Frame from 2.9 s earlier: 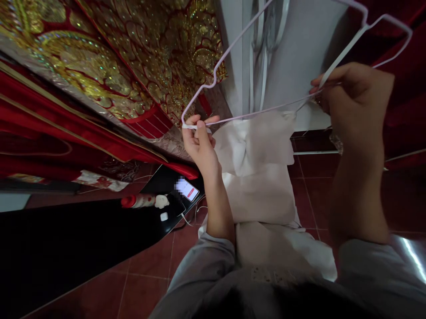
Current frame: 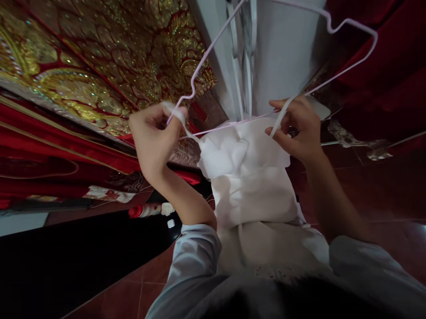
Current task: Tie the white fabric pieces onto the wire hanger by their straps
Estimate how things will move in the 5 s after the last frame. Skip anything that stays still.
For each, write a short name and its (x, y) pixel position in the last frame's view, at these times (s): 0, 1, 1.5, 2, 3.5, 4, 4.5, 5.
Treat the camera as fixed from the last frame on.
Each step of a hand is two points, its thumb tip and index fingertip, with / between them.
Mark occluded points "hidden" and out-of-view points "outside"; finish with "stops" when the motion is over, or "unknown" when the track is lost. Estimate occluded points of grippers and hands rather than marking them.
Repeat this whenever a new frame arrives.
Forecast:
pink wire hanger: (270, 64) (265, 65) (259, 66) (269, 67) (257, 64) (259, 66) (263, 61) (272, 60)
left hand: (182, 105)/(178, 118) (183, 126)/(189, 131) (181, 126)/(186, 131) (190, 127)/(198, 132) (194, 119)/(214, 128) (195, 120)/(215, 129) (199, 120)/(219, 130) (174, 137)/(173, 127)
right hand: (263, 133)/(267, 107) (360, 62)/(383, 39) (319, 97)/(324, 45) (288, 96)/(278, 83) (311, 90)/(298, 71) unknown

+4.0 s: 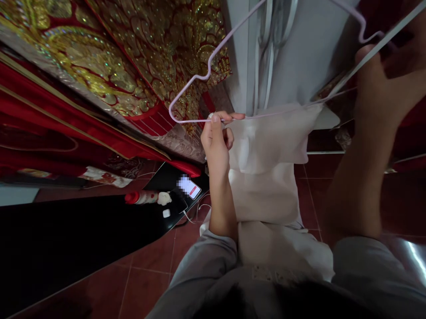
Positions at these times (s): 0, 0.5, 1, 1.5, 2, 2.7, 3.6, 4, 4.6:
pink wire hanger: (292, 58) (298, 53) (304, 54) (303, 55) (301, 55) (304, 58) (296, 58) (292, 63) (293, 61)
left hand: (212, 110)/(230, 122) (216, 110)/(233, 123) (185, 125)/(185, 115) (190, 103)/(198, 88) (217, 118)/(206, 99) (216, 116)/(218, 111) (215, 114)/(219, 113) (232, 131)/(232, 129) (187, 122)/(184, 116)

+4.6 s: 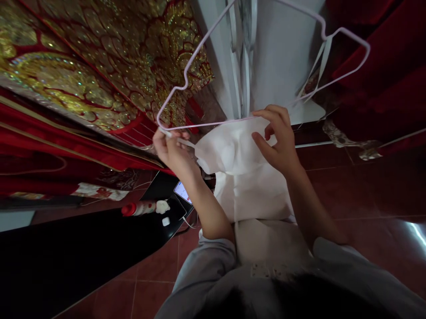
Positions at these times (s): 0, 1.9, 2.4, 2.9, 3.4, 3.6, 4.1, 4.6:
pink wire hanger: (263, 62) (259, 66) (269, 61) (272, 59) (263, 59) (269, 58) (260, 58) (266, 60)
left hand: (172, 129)/(168, 124) (194, 118)/(193, 122) (156, 140)/(152, 137) (186, 88)/(179, 101) (195, 125)/(195, 120) (196, 124)/(203, 122) (185, 119)/(193, 120) (190, 120)/(197, 121)

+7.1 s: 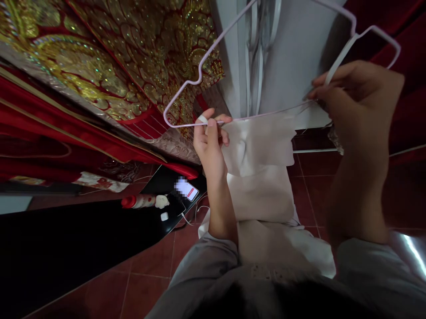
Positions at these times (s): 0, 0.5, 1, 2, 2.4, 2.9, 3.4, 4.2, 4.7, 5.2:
pink wire hanger: (281, 58) (288, 62) (289, 60) (286, 59) (290, 59) (282, 59) (284, 60) (286, 66) (285, 60) (281, 56)
left hand: (213, 113)/(214, 113) (215, 115)/(213, 113) (216, 116)/(214, 113) (194, 90)/(176, 87) (193, 111)/(173, 104) (195, 118)/(205, 122) (196, 118)/(205, 125) (204, 122)/(217, 126) (186, 121)/(188, 112) (205, 114)/(211, 124)
right hand: (324, 96)/(319, 80) (319, 67)/(343, 23) (295, 90)/(308, 55) (279, 135)/(296, 94) (274, 139)/(290, 101) (325, 70)/(332, 35) (334, 81)/(367, 21) (267, 131)/(263, 114) (273, 127)/(267, 112) (314, 98)/(309, 70)

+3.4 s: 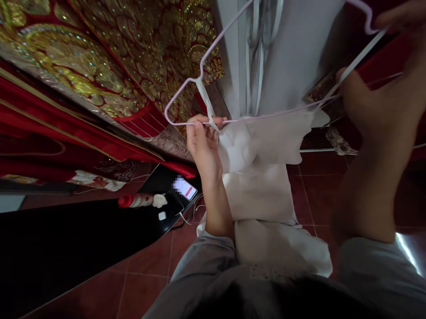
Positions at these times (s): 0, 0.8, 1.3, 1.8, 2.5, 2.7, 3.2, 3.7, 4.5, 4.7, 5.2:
pink wire hanger: (286, 57) (289, 63) (287, 57) (284, 52) (298, 56) (289, 56) (294, 54) (284, 56) (293, 53) (290, 54) (295, 53)
left hand: (196, 116)/(205, 123) (204, 120)/(217, 125) (185, 119)/(187, 109) (205, 112)/(211, 123) (213, 116)/(220, 124) (217, 120)/(222, 121) (208, 110)/(191, 90) (193, 108)/(177, 104) (203, 108)/(207, 116) (202, 110)/(203, 116) (206, 112)/(207, 117)
right hand: (336, 80)/(371, 19) (267, 130)/(264, 112) (274, 126)/(268, 111) (316, 97)/(312, 68) (337, 116)/(327, 107) (297, 115)/(285, 102) (306, 111)/(287, 120) (281, 121)/(279, 113) (412, 59)/(398, 60) (387, 53)/(400, 38) (290, 118)/(289, 83)

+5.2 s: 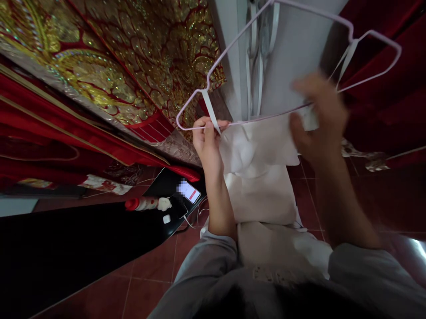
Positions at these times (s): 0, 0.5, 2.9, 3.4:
left hand: (208, 119)/(209, 123) (209, 132)/(221, 134) (204, 123)/(208, 127) (190, 127)/(177, 117)
right hand: (287, 122)/(284, 91) (262, 139)/(260, 119) (300, 110)/(304, 92) (285, 129)/(280, 112)

